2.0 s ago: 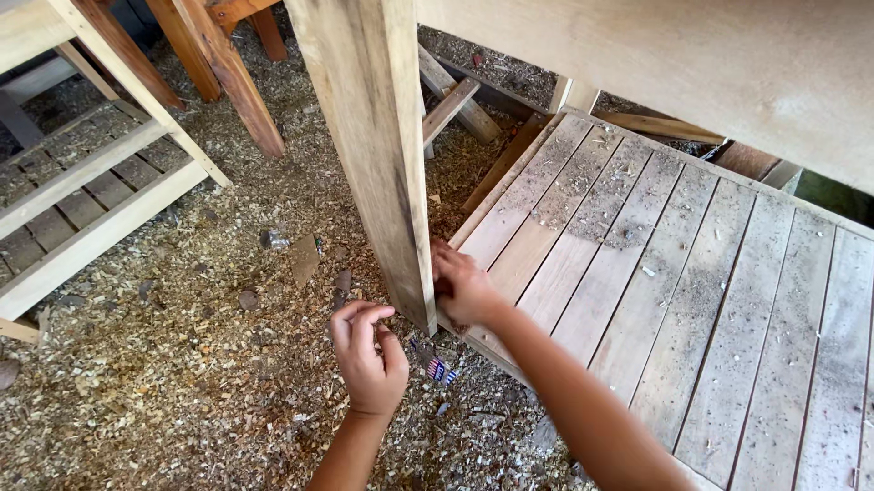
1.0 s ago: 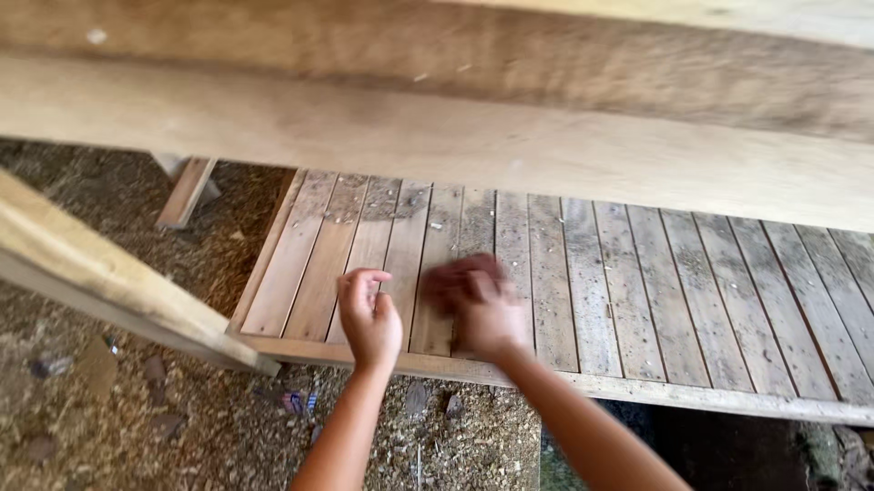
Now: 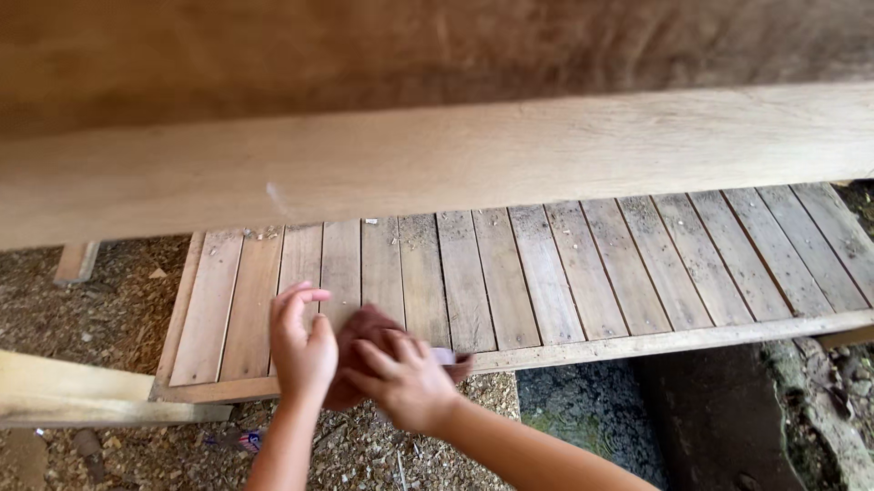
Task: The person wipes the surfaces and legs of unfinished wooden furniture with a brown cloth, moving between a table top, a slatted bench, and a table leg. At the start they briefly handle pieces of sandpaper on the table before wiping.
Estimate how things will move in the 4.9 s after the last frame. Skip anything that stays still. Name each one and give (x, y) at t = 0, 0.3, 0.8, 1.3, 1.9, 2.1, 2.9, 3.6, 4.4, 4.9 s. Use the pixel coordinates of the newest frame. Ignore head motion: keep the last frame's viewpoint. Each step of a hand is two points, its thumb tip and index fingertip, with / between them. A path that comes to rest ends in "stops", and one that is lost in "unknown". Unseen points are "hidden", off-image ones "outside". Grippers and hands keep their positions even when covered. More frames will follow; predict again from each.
brown cloth: (366, 348) (584, 340) (560, 283) (757, 290) (668, 266) (862, 337) (621, 426) (761, 390) (718, 399) (553, 403)
left hand: (315, 319)/(323, 300) (423, 302)/(436, 289) (529, 278)/(522, 253) (596, 303)/(594, 282) (583, 303)/(583, 271) (587, 308)/(586, 277) (628, 343)/(635, 318) (631, 366)/(630, 327) (630, 327)/(632, 308) (548, 291)/(555, 277)
right hand: (379, 397)/(343, 371) (605, 378)/(592, 349) (555, 328)/(554, 288) (751, 307)/(753, 282) (678, 276)/(674, 260) (866, 344)/(857, 323) (677, 372)/(665, 363) (796, 368)/(792, 351) (732, 393)/(734, 373) (586, 408)/(582, 389)

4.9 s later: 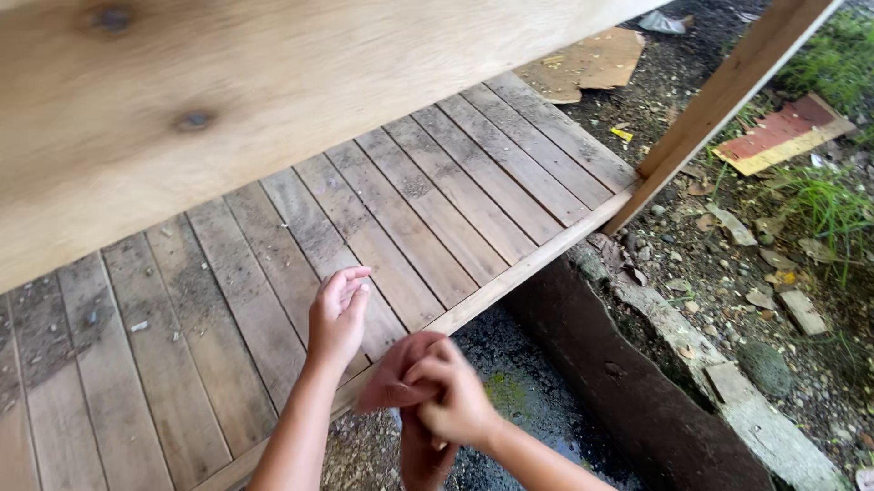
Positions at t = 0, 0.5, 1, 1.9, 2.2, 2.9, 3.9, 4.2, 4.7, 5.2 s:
brown cloth: (407, 389) (374, 375) (329, 418) outside (12, 421) (285, 101) (482, 172) (412, 134) (250, 241) (593, 271)
left hand: (365, 288)/(367, 272) (281, 322)/(278, 307) (167, 387)/(161, 370) outside outside (82, 447)/(55, 435) (181, 362)/(168, 348) (224, 319)/(209, 304) (201, 345)/(190, 329) (375, 291)/(364, 272)
right hand: (437, 376)/(426, 362) (376, 383)/(405, 343) (310, 415)/(359, 368) outside (60, 417)/(10, 422) (270, 130)/(243, 117) (456, 182)/(458, 160) (401, 162)/(380, 163) (270, 266)/(241, 255) (593, 221)/(614, 196)

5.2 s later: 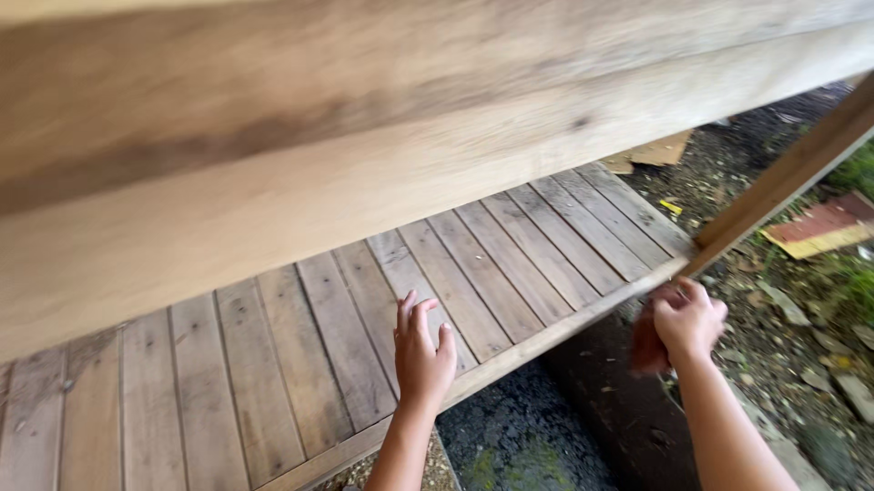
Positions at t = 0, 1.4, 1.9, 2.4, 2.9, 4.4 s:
brown cloth: (653, 334) outside outside (828, 104) (851, 142) outside
left hand: (440, 327)/(432, 307) outside outside (639, 87)/(652, 61) (717, 110)/(720, 94) (796, 122)/(772, 69)
right hand: (655, 285)/(675, 264) outside outside (694, 153)/(723, 92) (720, 175)/(762, 133) outside

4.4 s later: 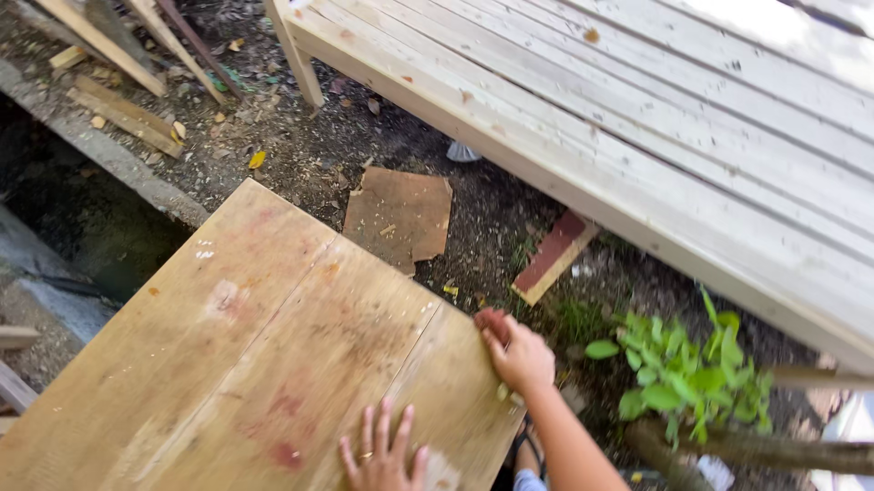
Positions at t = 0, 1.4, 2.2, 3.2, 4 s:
brown cloth: (493, 325) (411, 204) (331, 219) (203, 335) (45, 407)
left hand: (425, 444)/(407, 403) (401, 301)/(359, 292) (322, 222)/(330, 220) (164, 373)/(153, 392) (167, 396)/(174, 436)
right hand: (485, 335)/(500, 323) (420, 160)/(405, 172) (331, 212)/(322, 215) (232, 303)/(206, 321) (72, 369)/(43, 389)

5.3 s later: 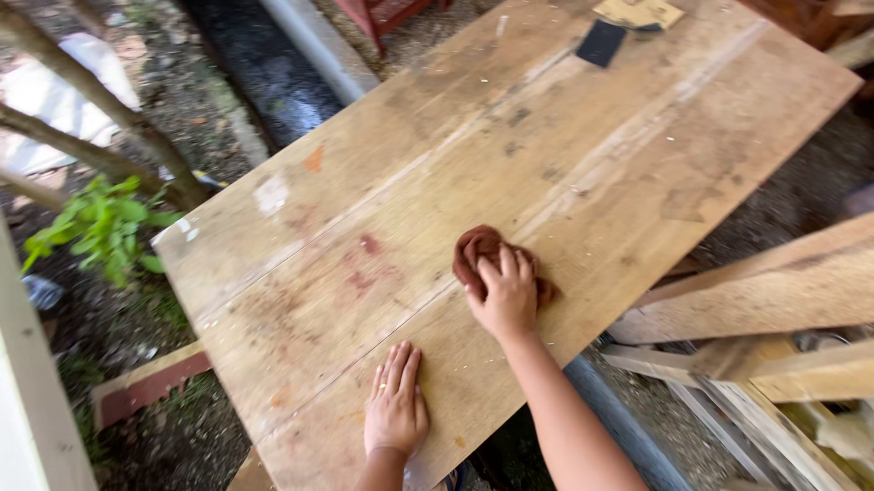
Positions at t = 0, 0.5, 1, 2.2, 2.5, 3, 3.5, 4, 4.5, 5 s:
brown cloth: (485, 259) (437, 304) (444, 340) (492, 309) (509, 287) (456, 327) (416, 335) (409, 321) (445, 394) (444, 409)
left hand: (415, 389)/(415, 347) (399, 365)/(385, 327) (283, 436)/(282, 424) outside/(310, 489) (448, 427)/(446, 421) (437, 401)/(429, 382) (429, 408)/(405, 384) (441, 417)/(418, 392) (439, 430)/(419, 404) (435, 434)/(413, 412)
right hand: (470, 282)/(482, 256) (426, 331)/(428, 304) (434, 368)/(437, 342) (487, 319)/(492, 309) (495, 293)/(505, 275) (461, 339)/(457, 321) (422, 350)/(413, 335) (403, 336)/(397, 321) (457, 399)/(443, 389) (457, 409)/(444, 399)

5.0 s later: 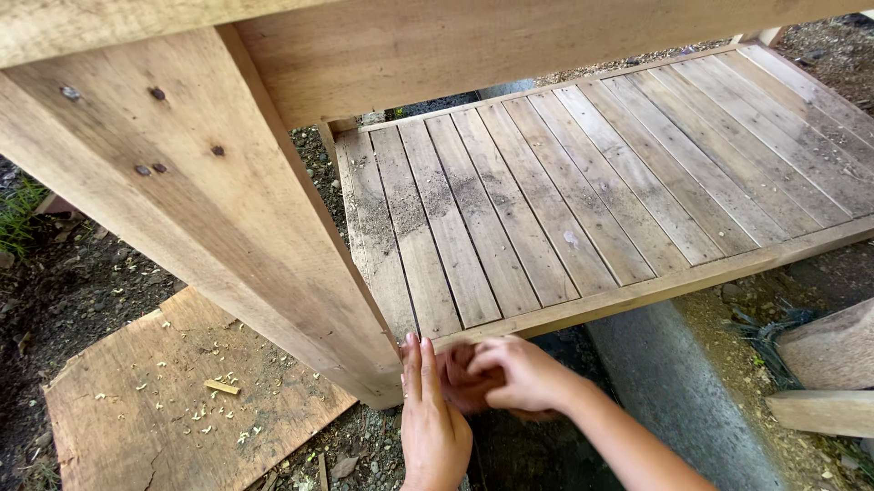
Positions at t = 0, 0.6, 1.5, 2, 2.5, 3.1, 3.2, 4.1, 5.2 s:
brown cloth: (467, 378) (442, 368) (466, 320) (466, 367) (569, 352) (477, 384) (516, 365) (697, 330) hidden
left hand: (440, 402)/(419, 341) (427, 424)/(425, 400) (425, 431)/(425, 419) (426, 421)/(425, 407) (432, 417)/(433, 404) (406, 423)/(403, 414) (417, 424)/(414, 415) (440, 411)/(439, 400) (314, 281)/(294, 242)
right hand: (489, 387)/(473, 361) (455, 376)/(439, 354) (478, 331)/(449, 314) (473, 383)/(450, 355) (550, 369)/(534, 348) (469, 397)/(465, 392) (522, 374)/(521, 363) (684, 306)/(701, 304) (340, 226)/(344, 203)

